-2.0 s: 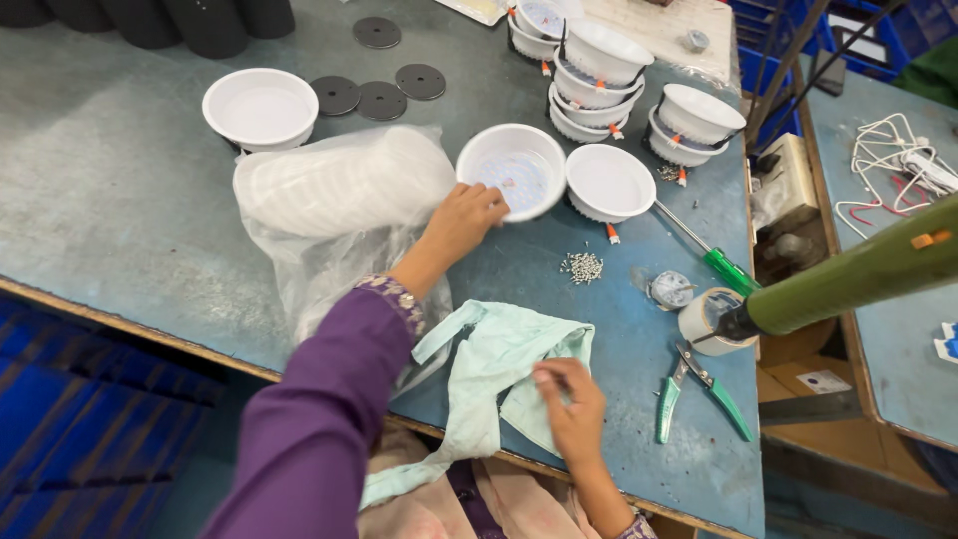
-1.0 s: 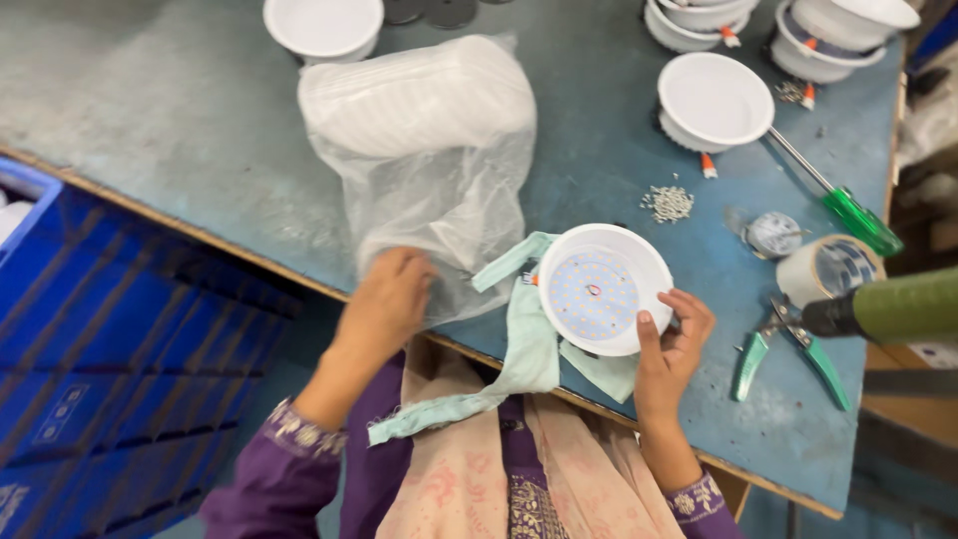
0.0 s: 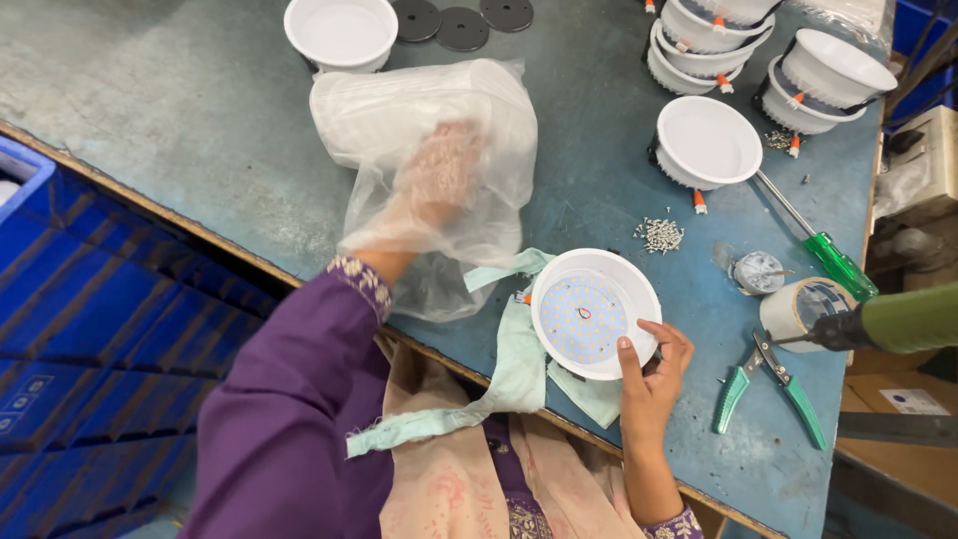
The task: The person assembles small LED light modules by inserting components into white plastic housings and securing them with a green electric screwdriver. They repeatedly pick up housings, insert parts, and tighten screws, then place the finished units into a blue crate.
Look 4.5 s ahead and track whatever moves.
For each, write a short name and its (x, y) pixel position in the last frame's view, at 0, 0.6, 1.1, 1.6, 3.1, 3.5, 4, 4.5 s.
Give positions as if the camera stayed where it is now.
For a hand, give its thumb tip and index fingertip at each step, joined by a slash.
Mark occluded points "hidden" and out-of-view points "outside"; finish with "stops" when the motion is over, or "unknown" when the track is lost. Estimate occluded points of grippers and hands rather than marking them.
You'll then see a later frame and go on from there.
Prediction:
white round diffuser disc: hidden hidden (546, 348) (574, 342) (594, 342) (595, 353) (596, 351) (601, 341)
clear plastic bag of diffusers: (430, 168) (426, 164) (444, 180) stops
left hand: (473, 174)/(489, 131) (458, 175)/(475, 146) (494, 346)/(502, 329) (522, 360)/(530, 296) (546, 365)/(559, 284) (554, 372)/(556, 293) (560, 379)/(559, 293) (556, 386)/(556, 282)
right hand: (620, 341)/(639, 326) (613, 343)/(632, 327) (582, 378)/(608, 348) (617, 369)/(635, 332) (614, 417)/(658, 339) (616, 432)/(660, 357) (619, 427)/(663, 359) (625, 415)/(663, 340)

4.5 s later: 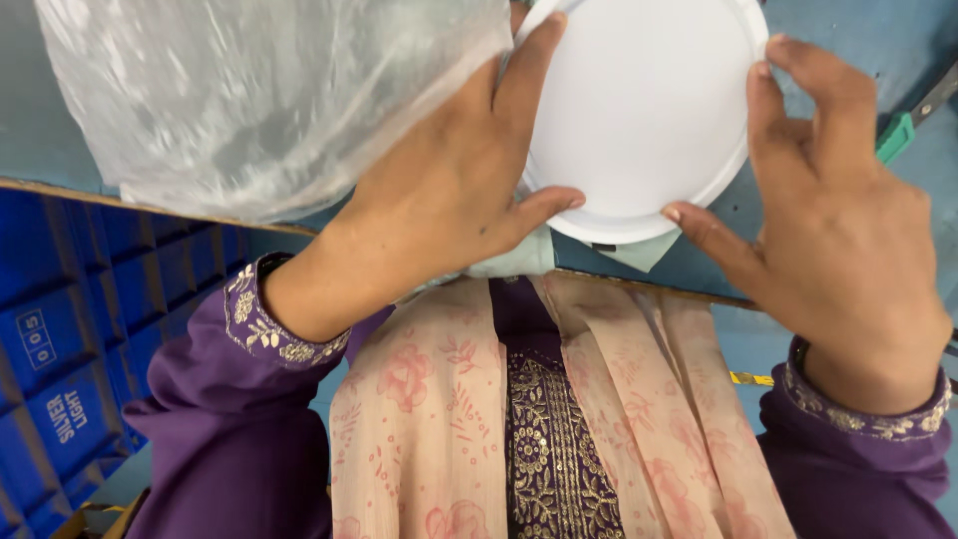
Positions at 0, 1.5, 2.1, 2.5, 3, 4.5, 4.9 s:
white LED light housing: (641, 105) (632, 134) (635, 86) (637, 87) (639, 93) (625, 73) (648, 163)
white round diffuser disc: (641, 108) (645, 112) (635, 107) (638, 106) (638, 110) (618, 60) (628, 140)
left hand: (570, 200)/(544, 10) (570, 183)/(541, 54) (562, 204)/(529, 39) (563, 207)/(529, 52) (561, 198)/(525, 55) (544, 35)/outside (582, 123)/(607, 33)
right hand: (679, 212)/(764, 77) (708, 189)/(775, 69) (684, 209)/(754, 82) (683, 205)/(746, 94) (656, 240)/(650, 187) (699, 67)/outside (727, 110)/(758, 99)

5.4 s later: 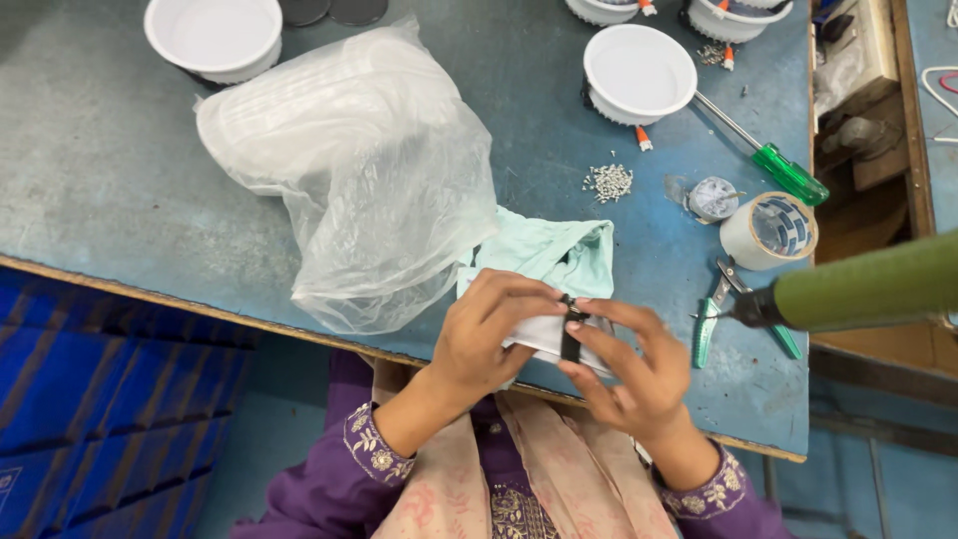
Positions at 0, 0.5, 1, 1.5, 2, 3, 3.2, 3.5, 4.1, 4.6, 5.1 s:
white LED light housing: (551, 326) (550, 303) (570, 332) (559, 316) (557, 296) (568, 309) stops
left hand: (545, 331)/(560, 305) (555, 316)/(566, 270) (546, 341)/(577, 285) (530, 320)/(564, 269) (538, 300)/(558, 249) (539, 311)/(572, 262) (536, 310)/(572, 259) (526, 310)/(573, 257) (535, 320)/(567, 265) (551, 314)/(565, 270) (552, 318)/(567, 270)
right hand: (559, 360)/(579, 325) (556, 327)/(575, 302) (599, 311)/(594, 308) (586, 271)/(589, 289) (580, 242)/(584, 266) (600, 260)/(592, 275) (599, 260)/(589, 273) (602, 259)/(589, 272) (596, 268)/(587, 277) stops

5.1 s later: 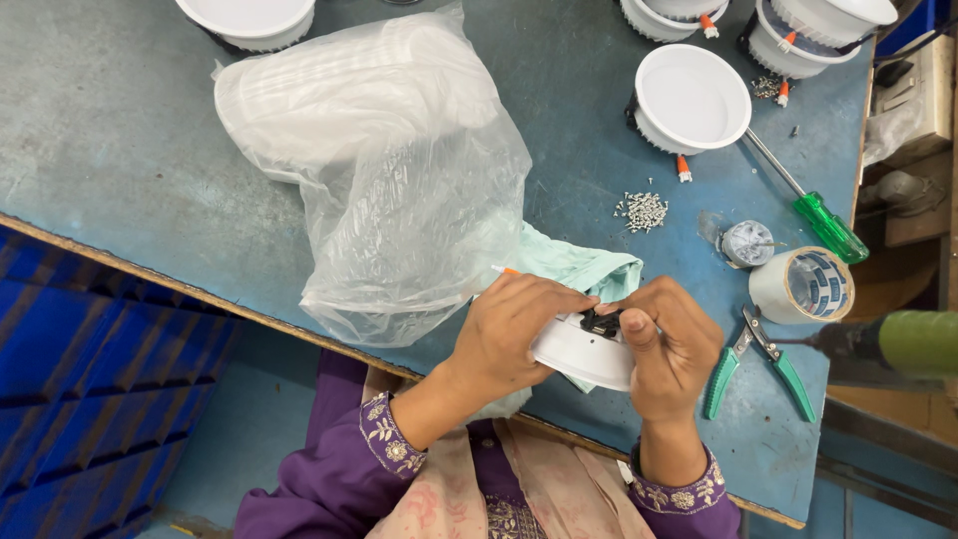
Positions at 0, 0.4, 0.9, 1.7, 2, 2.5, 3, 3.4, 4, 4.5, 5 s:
white LED light housing: (585, 346) (579, 347) (581, 348) (580, 348) (581, 350) (583, 353) (583, 353) (585, 348) (562, 366) (578, 355) (593, 351)
left hand: (566, 345)/(589, 299) (547, 343)/(585, 298) (548, 337)/(587, 298) (541, 338)/(588, 298) (544, 341)/(586, 301) (540, 343)/(585, 309) (540, 345)/(585, 309) (542, 335)/(597, 309) (524, 342)/(591, 302) (524, 338)/(593, 292) (555, 336)/(615, 287)
right hand: (629, 308)/(614, 312) (624, 311)/(612, 314) (625, 311)/(613, 315) (623, 313)/(612, 315) (624, 314)/(612, 316) (625, 320)/(616, 320) (627, 323)/(616, 325) (605, 315)/(611, 319) (576, 332)/(599, 335) (708, 371)/(704, 358) (689, 375)/(691, 367)

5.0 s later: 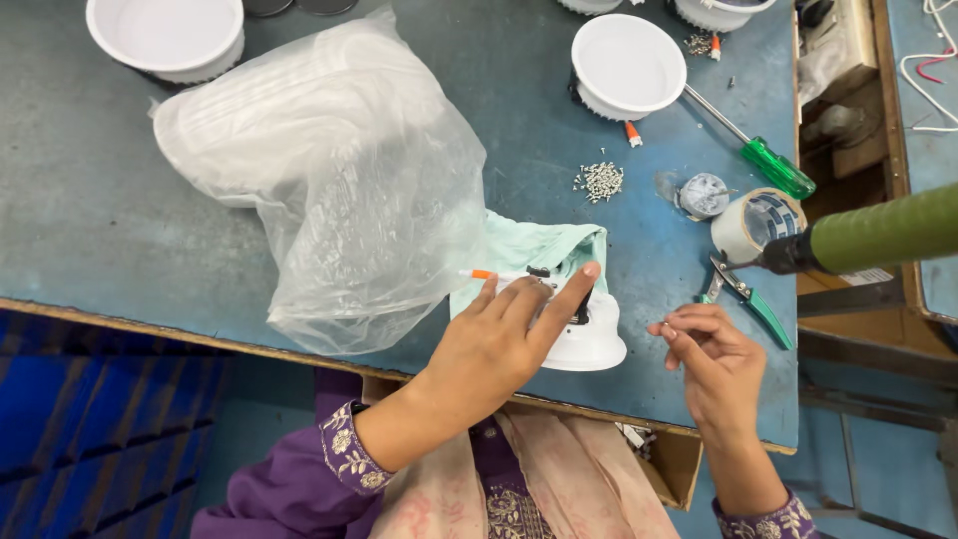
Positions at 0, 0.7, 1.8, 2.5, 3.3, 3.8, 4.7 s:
white LED light housing: (572, 326) (577, 322) (580, 322) (583, 312) (583, 305) stops
green electric screwdriver: (868, 235) (868, 235) (868, 235) (859, 297) (833, 364) (823, 356) (807, 297)
small silver screw: (659, 323) (599, 331) (601, 323) (589, 308) (589, 303) (590, 299) hidden
left hand: (535, 318)/(583, 261) (553, 316)/(600, 259) (567, 312)/(608, 254) (549, 301)/(601, 241) (553, 294)/(600, 233) (558, 296)/(604, 235) (554, 289)/(609, 229)
right hand: (670, 333)/(671, 325) (610, 339)/(605, 329) (605, 325)/(620, 321) (872, 275)/(891, 300) outside/(926, 432) outside/(923, 414) outside/(922, 262)

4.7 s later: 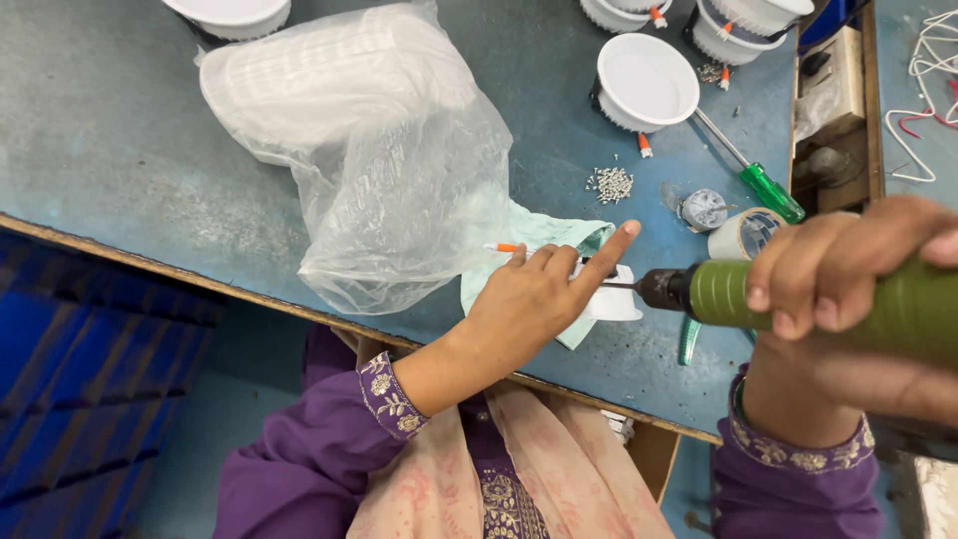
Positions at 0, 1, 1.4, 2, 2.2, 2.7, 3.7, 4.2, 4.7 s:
white LED light housing: (596, 292) (574, 265) (560, 284) (568, 313) (558, 318) (552, 328) (551, 326) (558, 322) (561, 320)
green electric screwdriver: (801, 299) (918, 136) (918, 136) (918, 136) (918, 136) (918, 136) (918, 136) (918, 136) (841, 362)
left hand: (562, 281)/(625, 225) (511, 282)/(478, 210) (538, 289)/(591, 240) (549, 303)/(582, 275) (524, 311)/(566, 274) (531, 318)/(572, 296) (505, 328)/(558, 265) (516, 318)/(569, 256) (519, 310)/(576, 252)
right hand: outside/(906, 269) (604, 277)/(648, 234) (569, 310)/(588, 242) (595, 307)/(604, 295) (584, 305)/(597, 298) (577, 298)/(580, 291) (602, 210)/(607, 204) (645, 200)/(648, 199) (905, 426)/(908, 430)

